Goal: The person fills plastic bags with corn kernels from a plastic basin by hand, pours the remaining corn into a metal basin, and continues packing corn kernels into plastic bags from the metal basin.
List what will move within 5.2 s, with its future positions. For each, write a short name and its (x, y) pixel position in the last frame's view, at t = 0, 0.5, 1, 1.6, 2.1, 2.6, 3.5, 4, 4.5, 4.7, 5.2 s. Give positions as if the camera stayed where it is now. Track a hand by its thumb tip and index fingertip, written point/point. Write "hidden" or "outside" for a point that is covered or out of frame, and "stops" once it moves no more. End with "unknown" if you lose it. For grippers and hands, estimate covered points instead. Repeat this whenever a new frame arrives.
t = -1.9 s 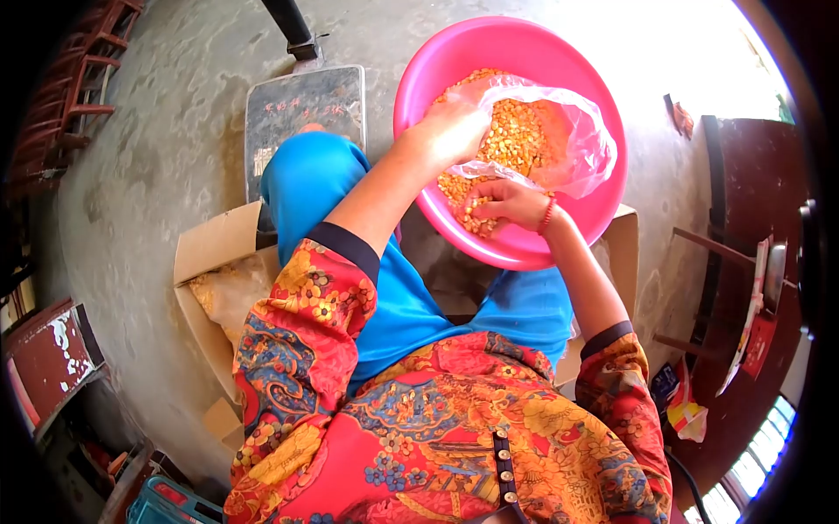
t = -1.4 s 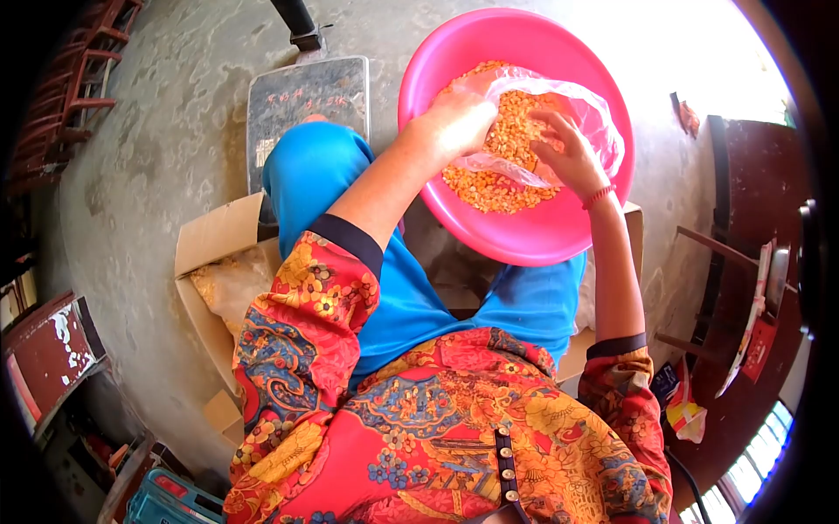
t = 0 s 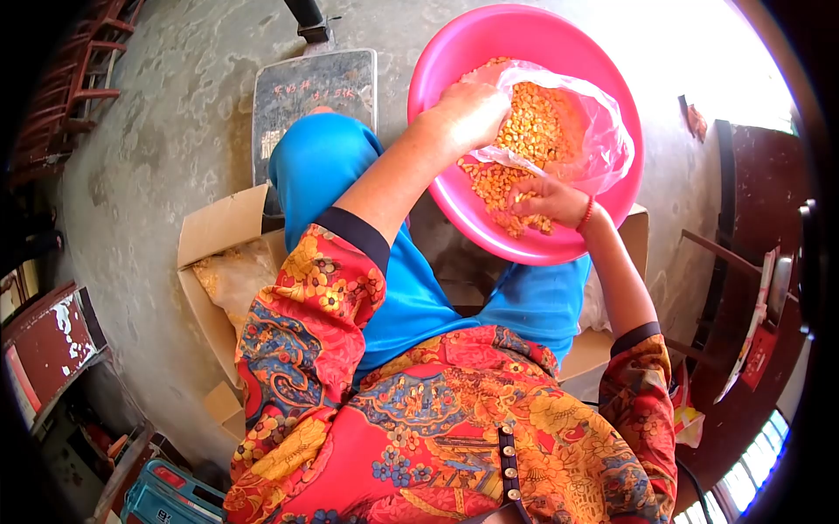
clear plastic bag with yellow label: (553, 127) (550, 129) (585, 124) (570, 103) (561, 93) (561, 98) stops
left hand: (484, 122)/(493, 126) (484, 124)/(495, 129) (547, 92)/(559, 90) (512, 48)/(535, 42) (496, 99)/(521, 94) (486, 121)/(493, 113) (487, 132)/(487, 119) stops
right hand: (514, 209)/(509, 209) (609, 140)/(634, 108) (666, 147)/(658, 134) (664, 105)/(652, 91) (554, 161)/(560, 145) (504, 203)/(506, 195) (527, 200)/(520, 205) (481, 205)/(482, 197) (512, 190)/(508, 203) (552, 129)/(534, 139) (544, 146)/(529, 139)

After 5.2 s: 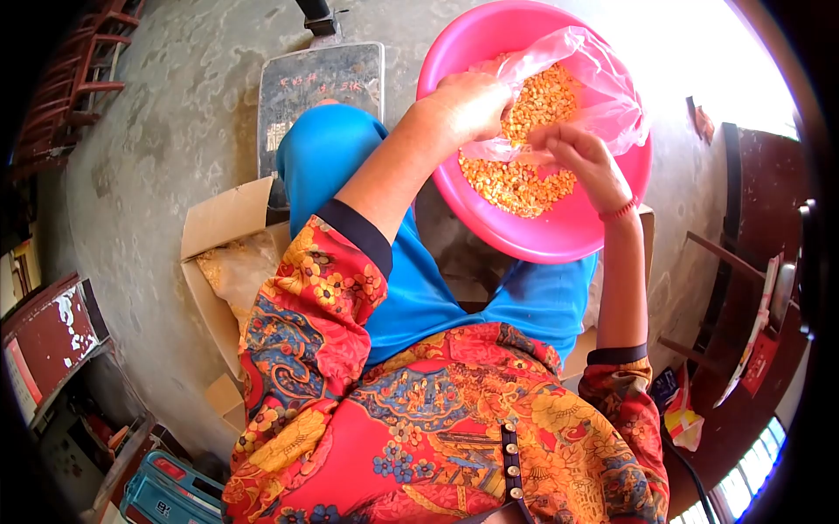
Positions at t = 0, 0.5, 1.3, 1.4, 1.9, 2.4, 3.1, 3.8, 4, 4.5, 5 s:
clear plastic bag with yellow label: (565, 96) (566, 98) (564, 101) (565, 100) (564, 101) (565, 102) (564, 102) (553, 99) (538, 89) (549, 117) (577, 130)
left hand: (494, 126)/(498, 113) (498, 129)/(501, 117) (490, 119)/(498, 116) (489, 118)/(497, 115) (496, 115)/(506, 113) (502, 118)/(513, 115) (499, 116)/(506, 116) (498, 101)/(510, 93) (503, 87)/(519, 77) (485, 93)/(491, 71) (589, 79)/(596, 45)
right hand: (554, 143)/(538, 136) (523, 165)/(523, 155) (505, 180)/(496, 192) (533, 149)/(521, 163) (550, 175)/(547, 188) (466, 173)/(471, 154) (510, 180)/(502, 195) (636, 126)/(664, 97) (599, 120)/(595, 109) (633, 195)/(653, 174) (611, 224)/(639, 203)

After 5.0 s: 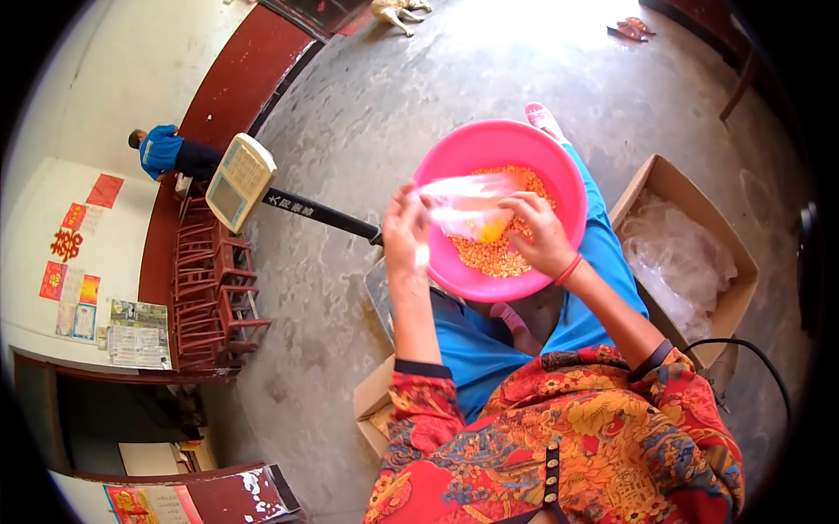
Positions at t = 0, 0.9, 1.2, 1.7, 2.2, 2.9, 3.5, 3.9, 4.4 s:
clear plastic bag with yellow label: (472, 207) (324, 243) (362, 291) (387, 310) (391, 312) (391, 312) (393, 306) (377, 304) (326, 278)
left hand: (416, 201)/(410, 182) (243, 234)/(224, 217) (316, 271)/(307, 261) (361, 312)/(353, 311) (426, 358)/(440, 358) (395, 347)/(412, 347) (391, 320)/(396, 322) (341, 315)/(348, 316) (229, 265)/(232, 252)
right hand: (518, 231)/(507, 207) (547, 253)/(544, 253) (547, 252)/(544, 254) (546, 253)/(543, 255) (545, 254)/(541, 255) (545, 253)/(543, 254) (548, 257)/(545, 255) stops

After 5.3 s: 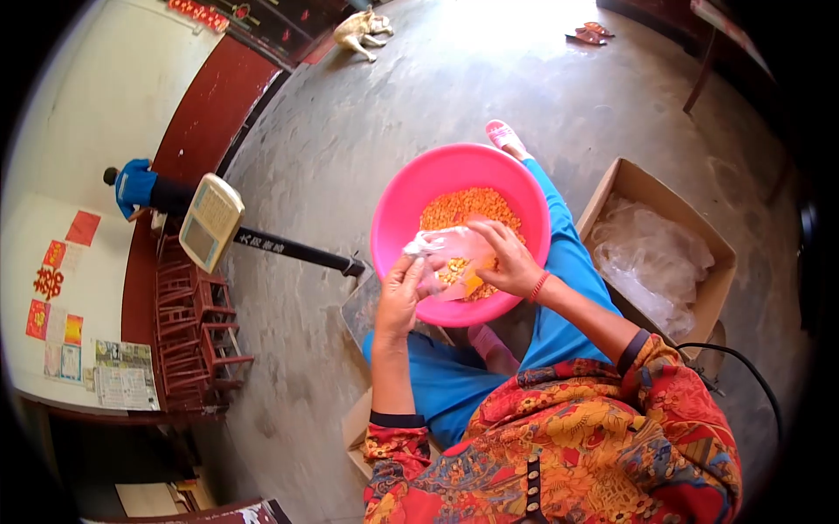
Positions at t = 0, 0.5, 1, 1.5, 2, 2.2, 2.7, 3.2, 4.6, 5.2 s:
left hand: (419, 262)/(426, 245) (399, 300)/(392, 303) (416, 286)/(416, 281) (428, 291)/(419, 272) (427, 268)/(434, 270) (411, 271)/(423, 277) (412, 271)/(424, 273) (443, 234)/(454, 240) (387, 255)/(393, 255) (417, 273)/(424, 271)
right hand: (480, 262)/(474, 233) (505, 213)/(497, 207) (455, 285)/(445, 281) (444, 303)/(436, 303) (490, 225)/(484, 217) (447, 268)/(446, 267) (461, 255)/(468, 250) (434, 250)/(432, 248) (479, 240)/(475, 235) (471, 237)/(458, 222)

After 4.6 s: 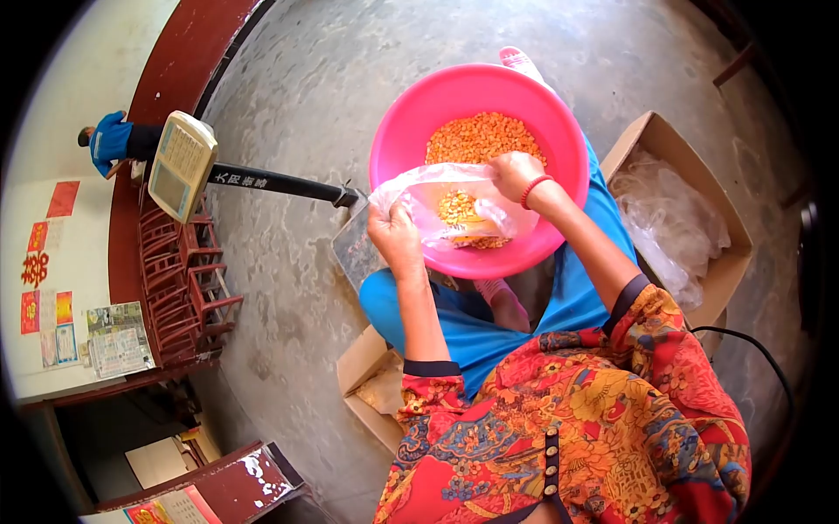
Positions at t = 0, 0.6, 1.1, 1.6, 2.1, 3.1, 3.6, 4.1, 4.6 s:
clear plastic bag with yellow label: (454, 206) (466, 210) (465, 213) (499, 208) (493, 262) (522, 234) (331, 340) (360, 391) (398, 386)
left hand: (391, 193)/(398, 192) (428, 215)/(435, 212) (456, 243)/(453, 222) (497, 254)/(457, 220) (514, 236)/(492, 213) (510, 240)/(502, 234) (311, 337)/(320, 320) (359, 377)/(356, 375) (415, 380)/(419, 381)
right hand: (501, 178)/(495, 171) (495, 175)/(480, 156) (502, 198)/(481, 167) (512, 210)/(500, 198) (486, 278)/(475, 256) (522, 231)/(506, 214) (525, 207)/(514, 199) (523, 217)/(519, 212) (527, 219)/(517, 214)

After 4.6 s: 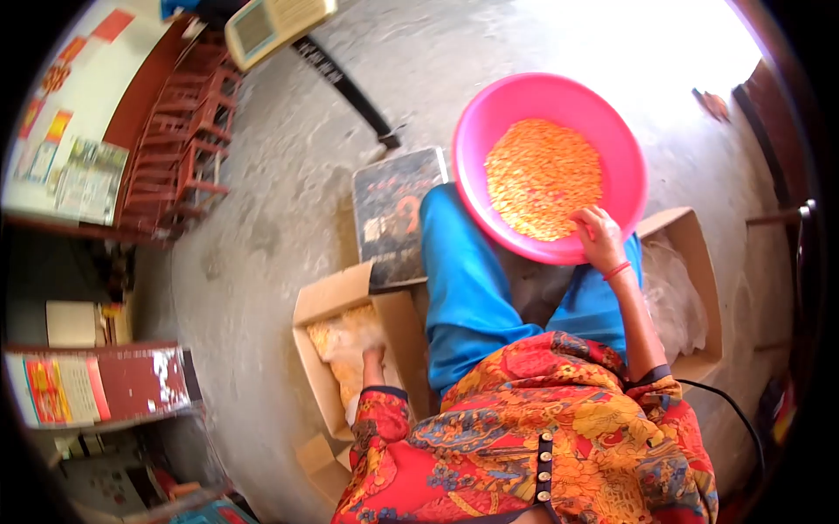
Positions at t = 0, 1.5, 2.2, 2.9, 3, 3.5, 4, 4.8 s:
pink plastic basin: (549, 169) (547, 50) (524, 94) (519, 97) (549, 80) (735, 157) (737, 281) (734, 285)
left hand: (374, 341)/(376, 345) (482, 129)/(466, 99) (472, 127)/(479, 136) (461, 127)/(466, 133) (464, 122)/(466, 127) (509, 157)/(511, 154) (504, 176)/(501, 169) (502, 186)/(504, 178)
right hand: (582, 227)/(576, 219) (644, 132)/(640, 115) (614, 139)/(617, 114) (620, 140)/(625, 116) (622, 138)/(626, 121) (714, 187)/(708, 184) (733, 294)/(728, 287) (658, 315)/(656, 316)

